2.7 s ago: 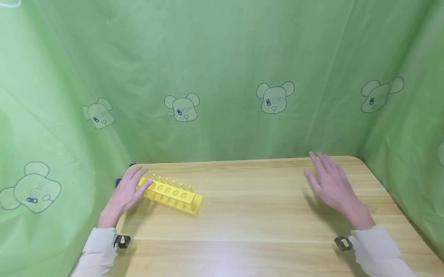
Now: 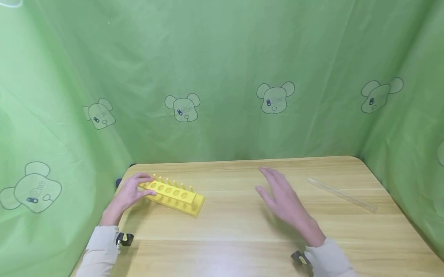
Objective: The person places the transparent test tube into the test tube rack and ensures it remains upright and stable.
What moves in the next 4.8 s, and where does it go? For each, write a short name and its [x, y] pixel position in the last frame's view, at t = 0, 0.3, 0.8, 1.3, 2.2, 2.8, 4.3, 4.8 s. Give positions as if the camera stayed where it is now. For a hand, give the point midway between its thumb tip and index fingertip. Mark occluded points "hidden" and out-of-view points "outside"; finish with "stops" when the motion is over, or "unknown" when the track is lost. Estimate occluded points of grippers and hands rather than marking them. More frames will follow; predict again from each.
right hand: [269, 176] [261, 177] [246, 182] [229, 183] [212, 184] [201, 187] [192, 193] [193, 193]

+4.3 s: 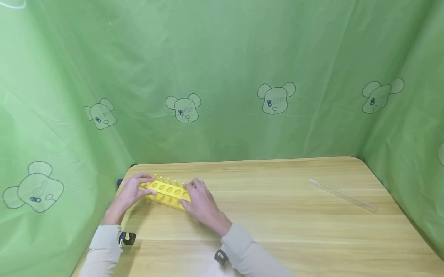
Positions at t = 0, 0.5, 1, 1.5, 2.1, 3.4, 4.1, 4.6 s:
yellow test tube rack: [172, 194] [172, 194] [172, 194] [172, 194] [173, 193] [187, 192] [193, 191] [197, 191]
left hand: [168, 185] [168, 184] [167, 184] [168, 184] [172, 186] [182, 185] [188, 184] [191, 184]
right hand: [193, 192] [194, 193] [194, 192] [196, 191] [201, 191] [214, 188] [222, 185] [226, 184]

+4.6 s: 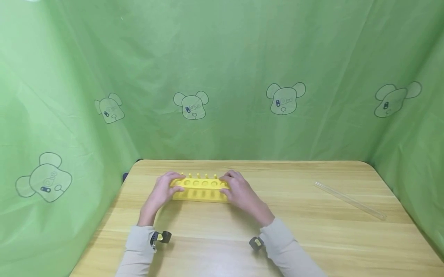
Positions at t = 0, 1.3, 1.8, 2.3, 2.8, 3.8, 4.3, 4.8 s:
yellow test tube rack: [201, 189] [208, 188] [209, 188] [211, 188] [214, 187] [223, 187] [229, 187] [235, 187]
left hand: [196, 182] [203, 182] [204, 183] [206, 183] [209, 183] [218, 182] [224, 182] [229, 181]
right hand: [231, 184] [238, 183] [239, 183] [241, 183] [245, 183] [254, 183] [260, 182] [266, 182]

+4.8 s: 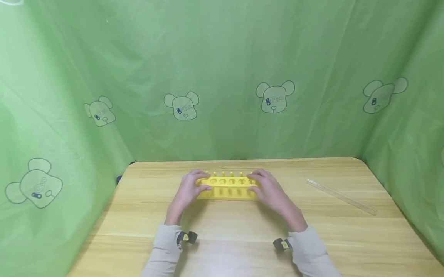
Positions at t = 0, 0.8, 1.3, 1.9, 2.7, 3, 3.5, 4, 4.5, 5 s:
yellow test tube rack: [228, 186] [234, 187] [235, 186] stops
right hand: [258, 181] [264, 181] [265, 181] [267, 180] [272, 174] [279, 169] [291, 167] [298, 166] [308, 166] [320, 169]

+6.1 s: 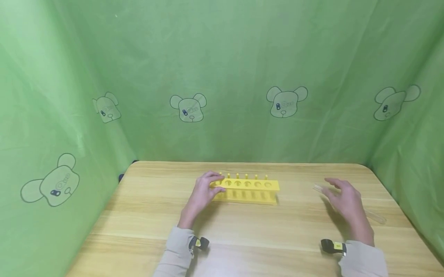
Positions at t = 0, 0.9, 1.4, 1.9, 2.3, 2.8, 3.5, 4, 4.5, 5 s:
right hand: [332, 182] [335, 187] [337, 190] [338, 192] [339, 192] [340, 194] [340, 193] [341, 190] [342, 185] [345, 181]

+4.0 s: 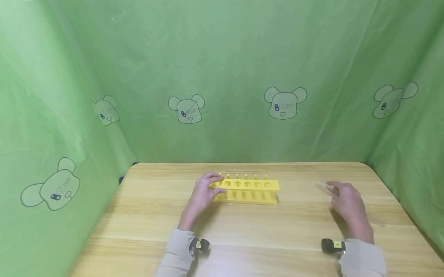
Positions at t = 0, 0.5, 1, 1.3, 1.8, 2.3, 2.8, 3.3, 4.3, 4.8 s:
transparent test tube: [350, 203] [350, 202] [350, 197] [349, 195] [348, 191] [347, 189] [346, 186] [342, 182] [341, 176] [341, 173]
right hand: [341, 189] [342, 183] [345, 179] [346, 176] [348, 174] [351, 172] [354, 169] [354, 164] [356, 158] [356, 155]

